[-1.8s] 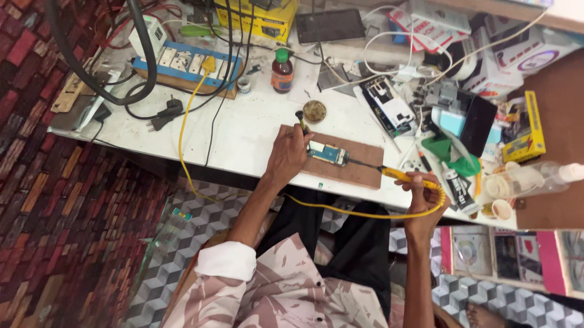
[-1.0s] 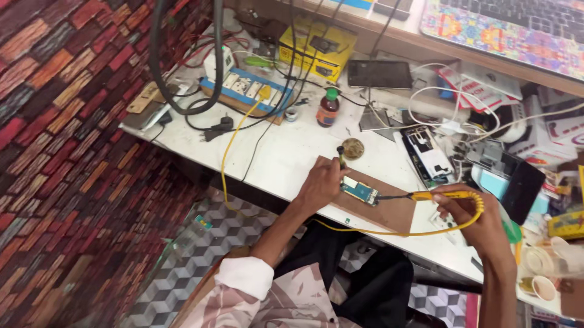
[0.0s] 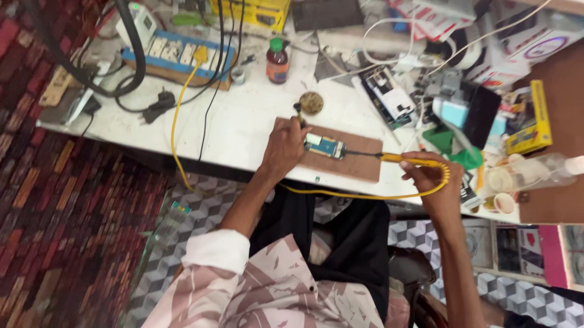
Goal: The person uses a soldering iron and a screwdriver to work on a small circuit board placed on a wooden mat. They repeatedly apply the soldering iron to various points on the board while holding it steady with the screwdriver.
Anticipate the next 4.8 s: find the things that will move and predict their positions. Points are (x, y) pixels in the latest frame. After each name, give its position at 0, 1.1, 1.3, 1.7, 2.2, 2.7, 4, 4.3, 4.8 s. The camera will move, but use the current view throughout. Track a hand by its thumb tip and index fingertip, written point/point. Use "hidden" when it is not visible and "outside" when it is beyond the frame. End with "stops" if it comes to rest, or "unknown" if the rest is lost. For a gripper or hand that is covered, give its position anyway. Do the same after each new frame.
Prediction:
yellow soldering iron: (392, 158) (389, 166) (388, 166) (387, 167) (389, 164) (384, 184) (402, 192) (412, 200) (402, 183)
right hand: (403, 161)/(405, 153) (399, 160)/(398, 167) (399, 161)/(400, 168) (394, 165)/(397, 164) (398, 166)/(398, 163) (392, 189)/(393, 184) (418, 205)/(416, 193) (432, 216)/(426, 202) (434, 198)/(407, 177)

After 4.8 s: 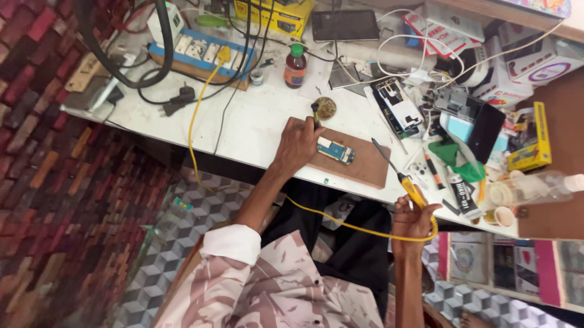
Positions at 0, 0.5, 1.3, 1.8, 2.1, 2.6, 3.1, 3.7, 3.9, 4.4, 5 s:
yellow soldering iron: (410, 188) (397, 129) (371, 134) (358, 130) (359, 133) (353, 134) (351, 136) (348, 136) (351, 134) (360, 136) (402, 173)
small black and green screwdriver: (316, 116) (291, 112) (305, 119) (296, 116) (295, 115) (299, 120) (297, 119) (298, 120) (300, 119) (308, 125) (327, 129)
left hand: (321, 127)/(312, 124) (303, 125)/(304, 119) (314, 125)/(314, 127) (304, 121)/(306, 120) (303, 122)/(303, 120) (305, 128)/(305, 125) (301, 128)/(306, 122) (306, 125)/(307, 123) (306, 126)/(309, 121) (313, 133)/(315, 133) (331, 137)/(327, 142)
right hand: (441, 204)/(415, 183) (419, 147)/(405, 129) (390, 142)/(384, 137) (371, 138)/(368, 135) (370, 139)/(367, 136) (362, 142)/(361, 136) (357, 145)/(358, 136) (352, 148)/(353, 141) (352, 148)/(353, 141) (360, 150)/(366, 140) (433, 190)/(410, 177)

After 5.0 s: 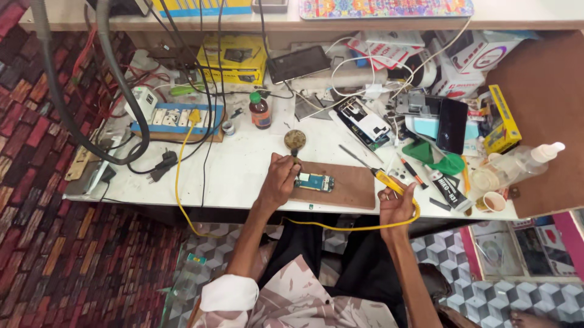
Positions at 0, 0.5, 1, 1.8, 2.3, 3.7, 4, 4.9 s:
yellow soldering iron: (384, 178) (381, 186) (400, 197) (396, 198) (391, 197) (367, 173) (365, 172) (385, 183)
right hand: (416, 187)/(393, 179) (408, 188)/(389, 186) (424, 197)/(410, 203) (415, 197)/(413, 198) (416, 189)/(404, 194) (367, 164)/(375, 168) (365, 156)/(381, 173) (404, 167)/(401, 182)

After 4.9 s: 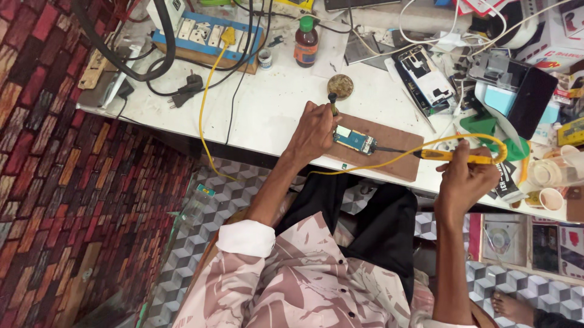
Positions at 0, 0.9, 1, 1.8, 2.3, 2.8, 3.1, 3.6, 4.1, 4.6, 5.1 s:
yellow soldering iron: (435, 155) (436, 154) (429, 152) (463, 159) (465, 185) (444, 176) (436, 172) (431, 166) (432, 157) (420, 150) (406, 147)
left hand: (333, 121)/(333, 107) (335, 119)/(334, 108) (335, 118)/(334, 107) (333, 123)/(334, 117) (338, 114)/(335, 117) (336, 117)/(335, 110) (336, 118)/(335, 105) (335, 117)/(335, 104) (334, 121)/(335, 111) (335, 123)/(332, 122) (335, 115)/(329, 118)
right hand: (465, 142)/(454, 157) (470, 140)/(459, 155) (460, 136)/(450, 152) (494, 157)/(486, 161) (474, 179)/(471, 189) (481, 180)/(468, 185) (466, 173)/(458, 180) (455, 166)/(453, 171) (448, 159)/(452, 157) (429, 149)/(428, 145) (410, 147)/(411, 146)

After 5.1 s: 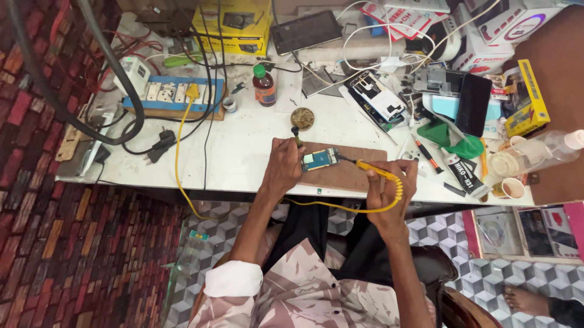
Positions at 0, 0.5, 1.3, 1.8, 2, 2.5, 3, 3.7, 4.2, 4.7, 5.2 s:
yellow soldering iron: (367, 167) (373, 172) (368, 153) (375, 148) (371, 151) (372, 155) (377, 148) (369, 148) (373, 156) (375, 158) (381, 132)
small black and green screwdriver: (297, 138) (300, 139) (254, 153) (259, 143) stops
small blue circuit board: (319, 159) (320, 162) (331, 154) (325, 170) (326, 173) (329, 155) (328, 157) (330, 177) (331, 166) (334, 164) (342, 169)
left hand: (302, 148)/(298, 152) (303, 148)/(299, 151) (240, 165)/(262, 145) (274, 157)/(275, 134) (306, 157)/(317, 137) (328, 173)/(330, 158) (314, 164)/(316, 153) (324, 156)/(328, 148) (313, 168)/(331, 157) (319, 166)/(337, 151) (375, 147)/(379, 131)
right hand: (369, 166)/(371, 164) (377, 170)/(382, 171) (364, 146)/(370, 150) (378, 142)/(384, 141) (374, 145)/(379, 144) (373, 148)/(379, 150) (379, 138)/(387, 140) (371, 140)/(376, 141) (376, 147)/(381, 152) (376, 150)/(381, 154) (366, 141)/(389, 147)

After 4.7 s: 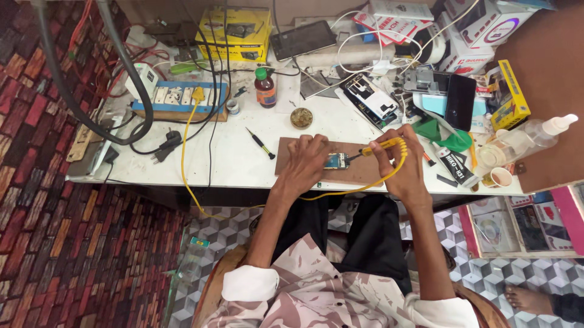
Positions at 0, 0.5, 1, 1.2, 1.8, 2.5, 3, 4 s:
yellow soldering iron: (370, 150) (374, 127) (370, 128) (366, 128) (363, 126) (364, 120) stops
left hand: (317, 163)/(334, 149) (370, 141)/(373, 127) (366, 145)/(372, 134) (366, 142)/(370, 132) (367, 141)/(360, 128) (368, 137)/(361, 123) stops
right hand: (370, 143)/(375, 147) (361, 136)/(383, 140) (426, 112)/(431, 112) (457, 94)/(478, 95) (444, 105)/(472, 113) (437, 107)/(475, 112) (438, 106)/(475, 111) (443, 99)/(479, 107)

